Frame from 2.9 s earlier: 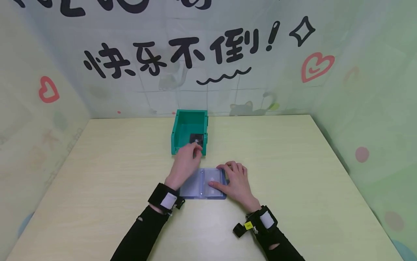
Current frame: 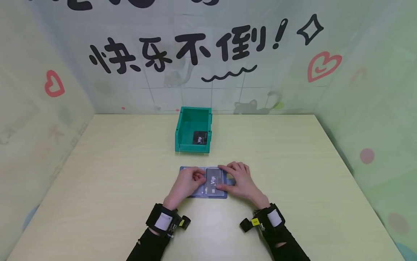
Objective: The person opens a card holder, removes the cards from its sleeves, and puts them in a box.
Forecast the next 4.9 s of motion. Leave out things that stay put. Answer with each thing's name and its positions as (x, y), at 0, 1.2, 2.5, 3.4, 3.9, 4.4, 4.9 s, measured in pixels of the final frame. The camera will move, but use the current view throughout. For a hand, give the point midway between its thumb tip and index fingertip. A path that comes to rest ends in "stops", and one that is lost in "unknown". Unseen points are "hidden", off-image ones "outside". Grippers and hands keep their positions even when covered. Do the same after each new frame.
black VIP card: (214, 181) (212, 180) (198, 178) (196, 140) (197, 133) (201, 135) (201, 137)
left hand: (203, 175) (203, 174) (192, 168) (189, 133) (189, 128) (196, 132) (197, 143)

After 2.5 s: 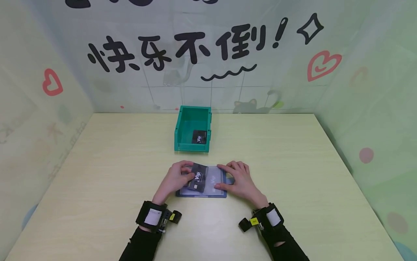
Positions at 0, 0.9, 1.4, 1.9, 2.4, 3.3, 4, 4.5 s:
black VIP card: (197, 178) (195, 140) (196, 132) (200, 134) stops
left hand: (191, 167) (188, 132) (189, 127) (195, 131) (197, 142) (197, 170) (199, 175) (199, 168)

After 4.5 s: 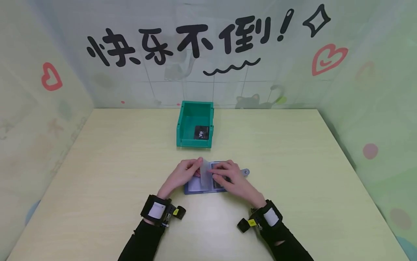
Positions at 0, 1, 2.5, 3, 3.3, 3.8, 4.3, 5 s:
black VIP card: (219, 177) (217, 176) (214, 175) (210, 174) (207, 174) (199, 168) (198, 145) (199, 132)
left hand: (201, 165) (205, 169) (205, 172) (203, 171) (201, 168) (193, 161) (192, 139) (192, 125)

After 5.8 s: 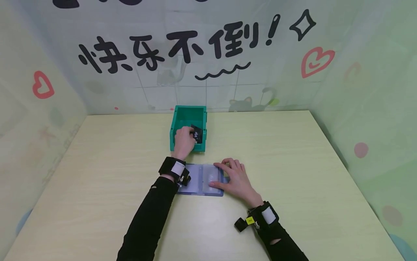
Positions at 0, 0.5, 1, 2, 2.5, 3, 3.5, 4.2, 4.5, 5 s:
left hand: (191, 131) (193, 142) (196, 137) (196, 177) (192, 170) (184, 165) (197, 172) stops
right hand: (210, 173) (210, 173) (210, 173) (213, 170) (202, 177) (211, 170) stops

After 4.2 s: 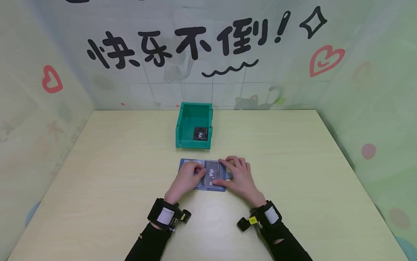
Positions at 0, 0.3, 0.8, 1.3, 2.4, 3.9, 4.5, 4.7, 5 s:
black VIP card: (212, 174) (212, 174) (211, 174) (207, 173) (192, 161) (202, 131) stops
left hand: (203, 169) (202, 170) (202, 172) (200, 170) (185, 154) (197, 131) (200, 140) (201, 139) (201, 148)

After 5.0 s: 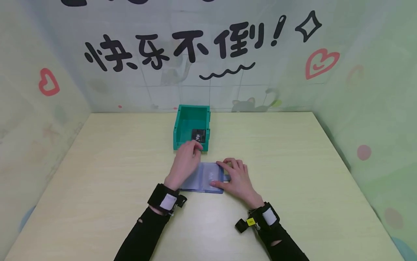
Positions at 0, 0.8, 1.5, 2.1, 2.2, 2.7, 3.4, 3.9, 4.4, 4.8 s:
left hand: (198, 150) (198, 172) (204, 174) (187, 163) (188, 163) (197, 171) (198, 171) (200, 173) stops

